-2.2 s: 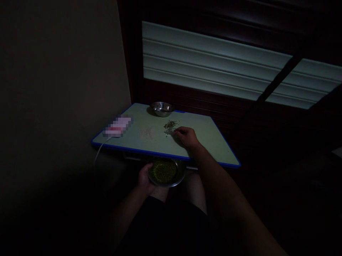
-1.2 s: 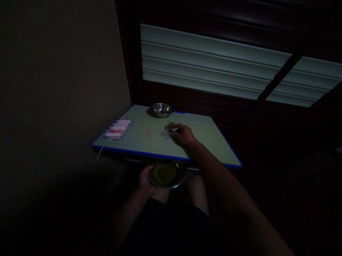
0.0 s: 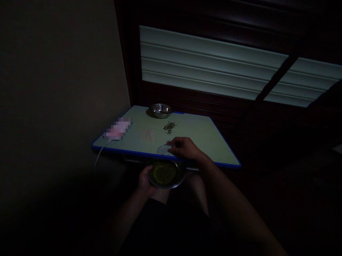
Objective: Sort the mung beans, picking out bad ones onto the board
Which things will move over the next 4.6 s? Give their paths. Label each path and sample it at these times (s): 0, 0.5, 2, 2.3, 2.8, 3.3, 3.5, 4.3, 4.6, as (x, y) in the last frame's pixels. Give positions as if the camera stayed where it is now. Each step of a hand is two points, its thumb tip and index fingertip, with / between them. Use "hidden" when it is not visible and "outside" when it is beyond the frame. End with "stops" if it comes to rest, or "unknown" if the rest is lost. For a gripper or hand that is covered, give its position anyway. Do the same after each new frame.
clear plastic scraper: (165, 150) (167, 150) (175, 129) (173, 131) (177, 131) (177, 133) stops
right hand: (170, 151)/(169, 145) (172, 152)/(171, 146) (180, 130)/(178, 130) (179, 132)/(177, 132) (183, 131)/(182, 132) stops

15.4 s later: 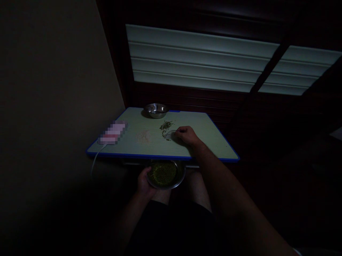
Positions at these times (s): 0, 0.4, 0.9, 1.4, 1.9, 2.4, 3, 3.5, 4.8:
clear plastic scraper: (171, 134) (167, 139) (164, 147) (162, 149) (163, 150) (173, 133) (171, 132) stops
right hand: (175, 134)/(175, 136) (172, 139)/(173, 138) (170, 148)/(167, 143) (168, 150)/(165, 145) (169, 152)/(165, 146) (177, 135)/(176, 132) (176, 132)/(175, 132) stops

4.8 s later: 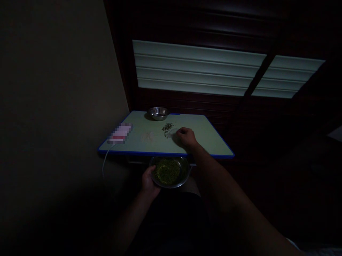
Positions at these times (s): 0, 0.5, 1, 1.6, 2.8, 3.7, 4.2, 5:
clear plastic scraper: (173, 132) (172, 133) (171, 133) (171, 134) (167, 138) (164, 149) (171, 131) (177, 131)
right hand: (177, 134)/(176, 134) (176, 134)/(175, 135) (175, 134)/(175, 134) (175, 134)/(175, 135) (172, 139)/(171, 135) (170, 153)/(169, 149) (176, 133)/(174, 131) (182, 132)/(181, 132)

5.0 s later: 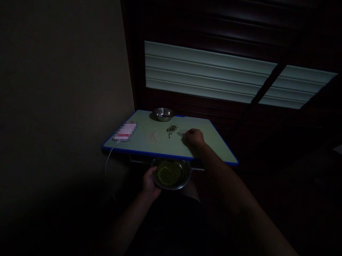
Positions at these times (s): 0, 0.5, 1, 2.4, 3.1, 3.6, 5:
clear plastic scraper: (181, 134) (175, 136) (172, 137) (178, 131) (176, 133) (175, 133) (179, 136)
right hand: (186, 135)/(185, 135) (179, 140)/(179, 138) (177, 140)/(177, 140) (182, 133)/(180, 132) (181, 135)/(179, 134) (181, 135)/(178, 134) (184, 136)/(182, 136)

